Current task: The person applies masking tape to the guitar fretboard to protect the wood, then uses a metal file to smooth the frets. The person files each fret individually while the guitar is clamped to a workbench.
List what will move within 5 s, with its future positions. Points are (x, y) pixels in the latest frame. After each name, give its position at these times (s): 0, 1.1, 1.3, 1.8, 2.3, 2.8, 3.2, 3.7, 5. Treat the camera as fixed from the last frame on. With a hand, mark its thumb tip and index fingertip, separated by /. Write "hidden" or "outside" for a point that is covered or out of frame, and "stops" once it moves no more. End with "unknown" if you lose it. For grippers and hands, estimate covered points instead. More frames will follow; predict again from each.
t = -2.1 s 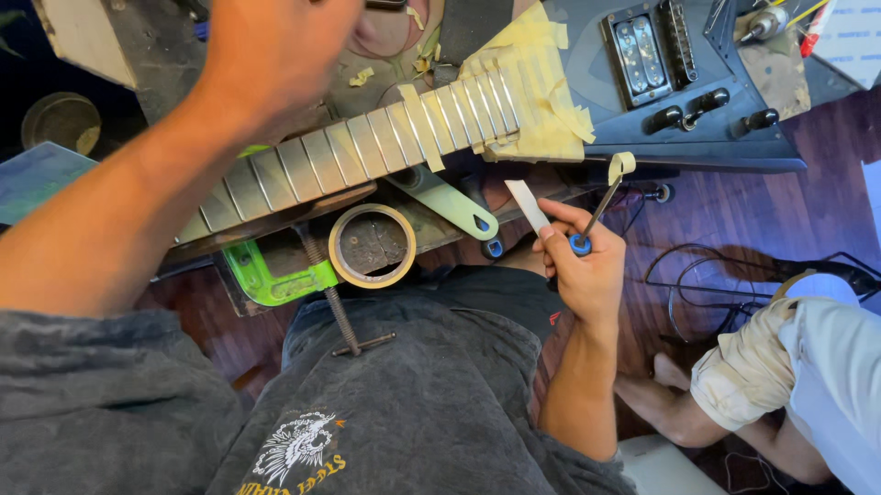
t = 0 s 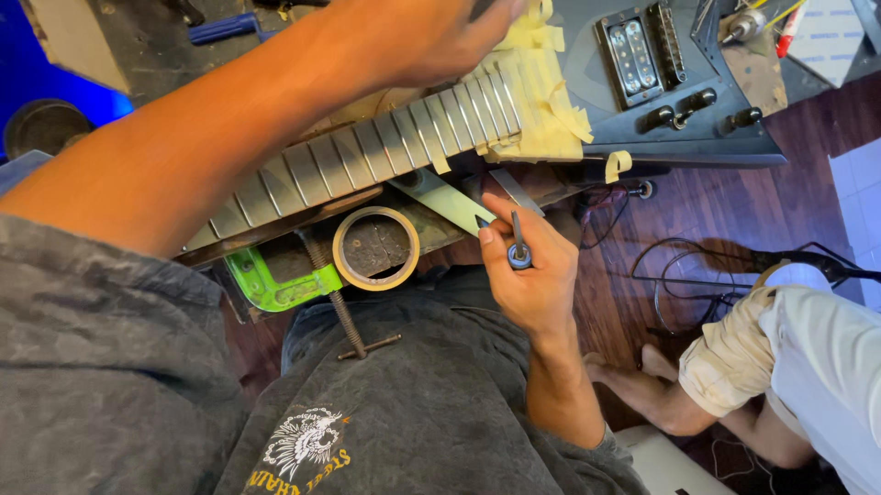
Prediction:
metal file with black and blue handle: (519, 247) (554, 251) (534, 246) (491, 244) (465, 248) (465, 245) (448, 208) (437, 181) (439, 187)
left hand: (506, 11)/(480, 12) (374, 155)/(346, 83) (357, 170)/(330, 111) (374, 221)/(368, 150) (373, 215)/(395, 169) (372, 206)/(400, 168) (372, 203)/(396, 170) (373, 204)/(395, 163) (368, 206)/(388, 163)
right hand: (487, 228)/(488, 200) (527, 292)/(573, 223) (514, 288)/(556, 230) (488, 295)/(517, 250) (470, 286)/(471, 257) (478, 293)/(484, 257) (465, 261)/(468, 220) (454, 237)/(456, 191) (453, 246)/(452, 199)

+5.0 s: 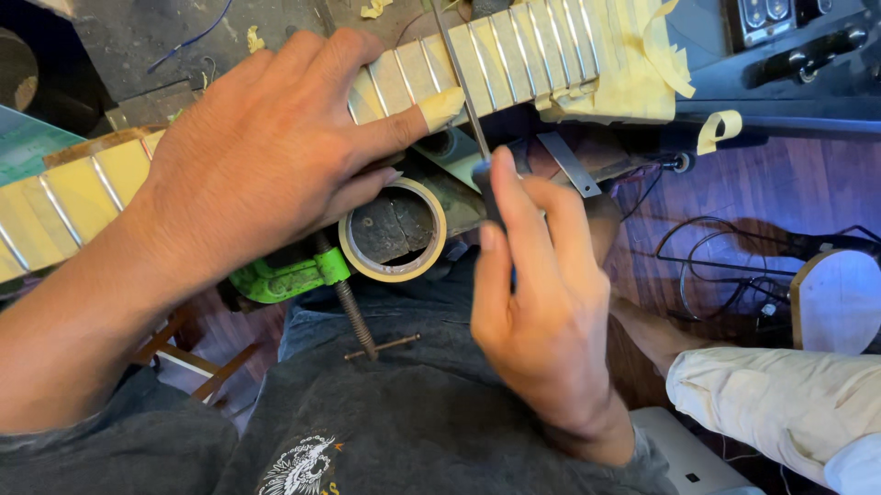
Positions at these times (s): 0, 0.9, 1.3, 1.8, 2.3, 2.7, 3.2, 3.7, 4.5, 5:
metal file with black and blue handle: (485, 151) (503, 219) (505, 219) (498, 195) (478, 130) (480, 129) (470, 109) (490, 169) (527, 233) (510, 236)
right hand: (499, 236)/(503, 170) (504, 276)/(507, 226) (508, 274)/(510, 222) (504, 257)/(514, 197) (488, 211)/(489, 149) (488, 209)/(498, 143) (478, 211)/(480, 140) (505, 243)/(513, 180) (533, 301)/(547, 252) (519, 297)/(527, 249)

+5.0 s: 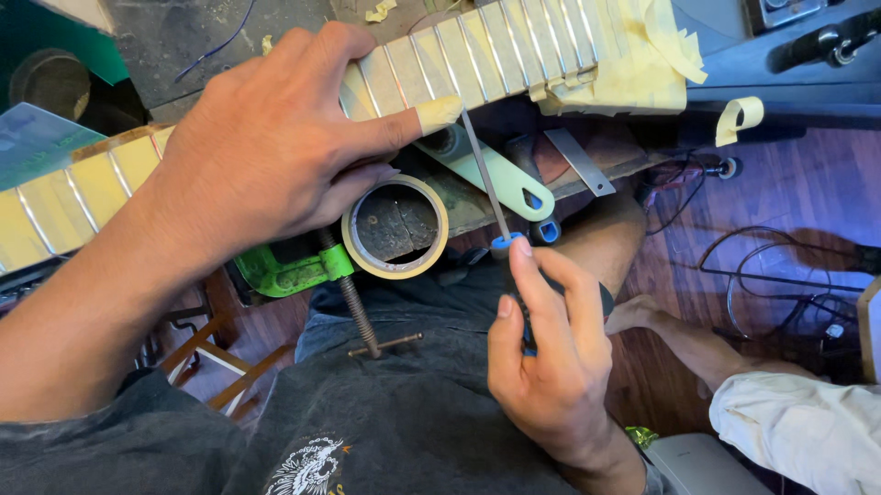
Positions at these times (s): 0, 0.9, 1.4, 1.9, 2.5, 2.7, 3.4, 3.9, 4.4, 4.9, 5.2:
metal file with black and blue handle: (504, 230) (484, 174) (465, 113) (466, 112) (497, 205) (459, 91) (532, 216) (501, 221) (487, 200) (479, 167) (494, 212)
left hand: (391, 174)/(419, 121) (391, 161)/(420, 109) (389, 162)/(412, 106) (386, 162)/(406, 108) (382, 166)/(399, 111) (385, 167)/(397, 108) (397, 169)/(403, 96) (401, 165)/(407, 120) (399, 170)/(406, 112) (400, 165)/(397, 109) (396, 165)/(395, 107)
right hand: (514, 293)/(520, 242) (496, 246)/(506, 185) (480, 210)/(476, 142) (487, 218)/(476, 141) (511, 272)/(497, 212) (474, 198)/(471, 112) (538, 289)/(554, 236) (513, 285)/(505, 241) (499, 264)/(486, 209) (488, 246)/(483, 177) (500, 282)/(501, 219)

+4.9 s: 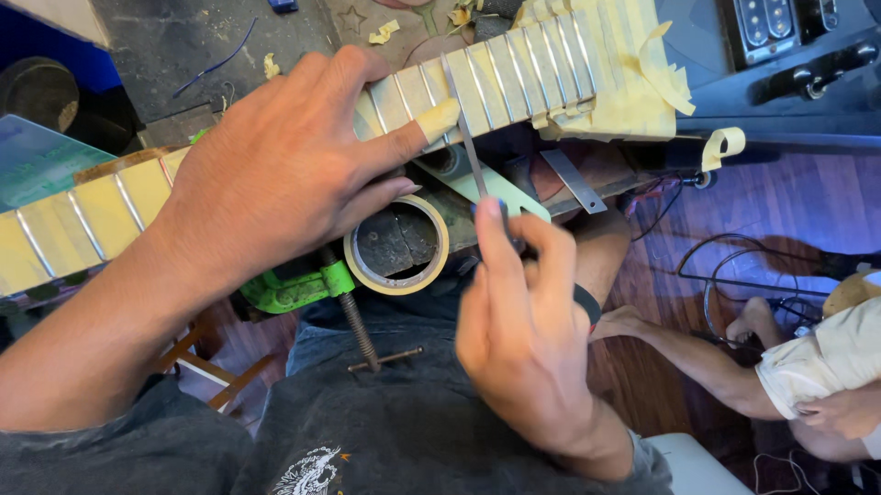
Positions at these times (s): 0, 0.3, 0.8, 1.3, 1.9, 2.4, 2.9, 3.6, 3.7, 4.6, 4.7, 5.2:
metal file with black and blue handle: (483, 193) (498, 237) (532, 214) (485, 199) (489, 120) (543, 235) (501, 222) (505, 225) (508, 234) (505, 246) (495, 211) (471, 133)
left hand: (405, 188)/(404, 135) (401, 188)/(402, 133) (402, 192)/(396, 134) (404, 189)/(410, 136) (404, 187)/(402, 131) (394, 185)/(409, 137) (403, 186)/(427, 140) (402, 180)/(417, 135) (403, 182)/(417, 136) (401, 183)/(422, 141) (405, 181)/(421, 142) (403, 179)/(417, 136)
right hand: (490, 268)/(488, 203) (504, 303)/(506, 244) (537, 289)/(549, 227) (493, 264)/(497, 196) (505, 216)/(518, 139) (570, 308)/(572, 244) (527, 279)/(517, 218) (530, 283)/(524, 217) (533, 291)/(524, 228) (523, 317)/(529, 255) (510, 274)/(513, 209) (498, 221)/(501, 144)

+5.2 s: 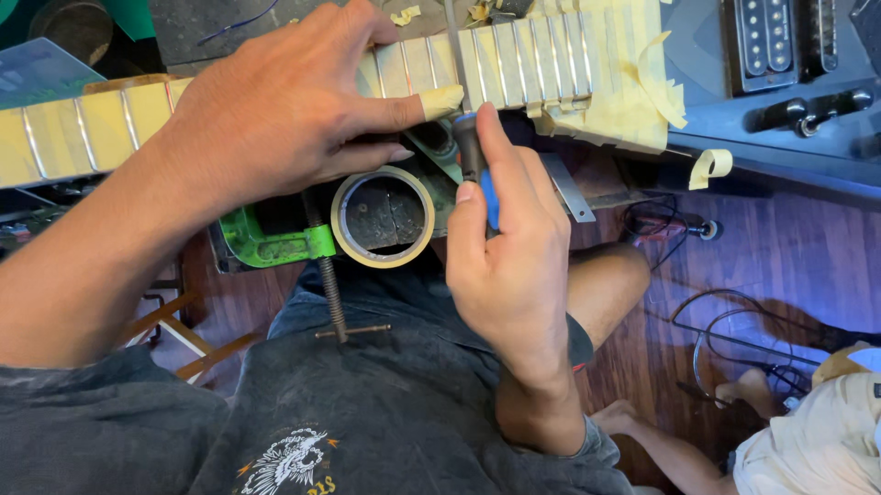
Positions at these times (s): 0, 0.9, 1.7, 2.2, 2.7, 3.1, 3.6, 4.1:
metal file with black and blue handle: (465, 104) (472, 136) (470, 100) (479, 172) (494, 153) (471, 95) stops
left hand: (398, 148)/(417, 108) (398, 149)/(418, 109) (397, 148)/(419, 104) (393, 152)/(413, 106) (394, 151)/(411, 94) stops
right hand: (481, 197)/(493, 120) (480, 232)/(496, 160) (485, 200)/(496, 126) (491, 251)/(503, 177) (514, 232)/(527, 161) (496, 178)/(499, 108) (502, 172)/(505, 104) (494, 181)/(501, 112)

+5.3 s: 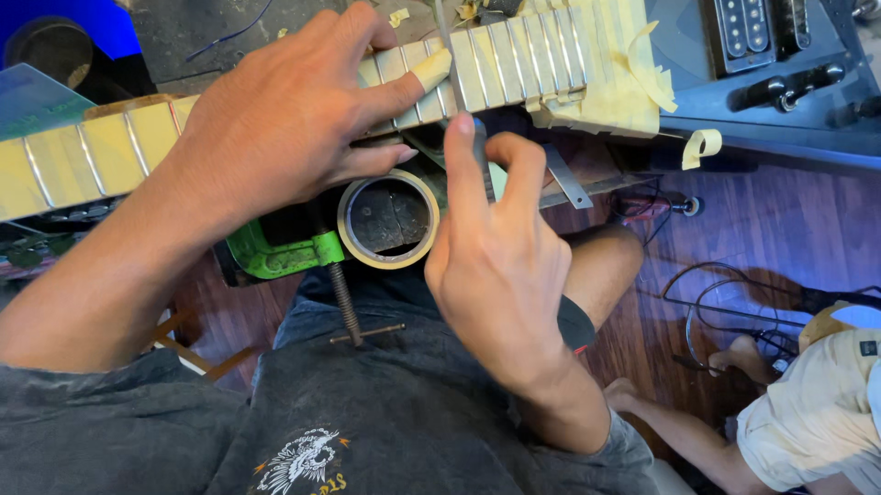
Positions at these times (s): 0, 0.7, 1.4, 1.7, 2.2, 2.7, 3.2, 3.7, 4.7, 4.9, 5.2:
metal file with black and blue handle: (461, 110) (468, 156) (478, 174) (467, 134) (579, 162) (556, 202) (507, 197) (480, 160) (499, 184) (500, 220) (493, 196)
left hand: (398, 159)/(407, 88) (396, 161)/(409, 101) (401, 160)/(406, 96) (398, 160)/(404, 99) (401, 158)/(394, 83) (420, 152)/(406, 49) (399, 162)/(412, 94) (400, 151)/(427, 123) (401, 156)/(426, 125) (400, 152)/(431, 123) (400, 149)/(429, 123)
right hand: (463, 223)/(463, 128) (470, 253)/(472, 165) (480, 262)/(482, 187) (468, 243)/(471, 152) (553, 244)/(609, 182) (556, 282)/(593, 215) (530, 266)/(537, 203) (493, 237)/(500, 172) (517, 253)/(522, 188) (518, 285)/(521, 219) (510, 267)/(517, 202)

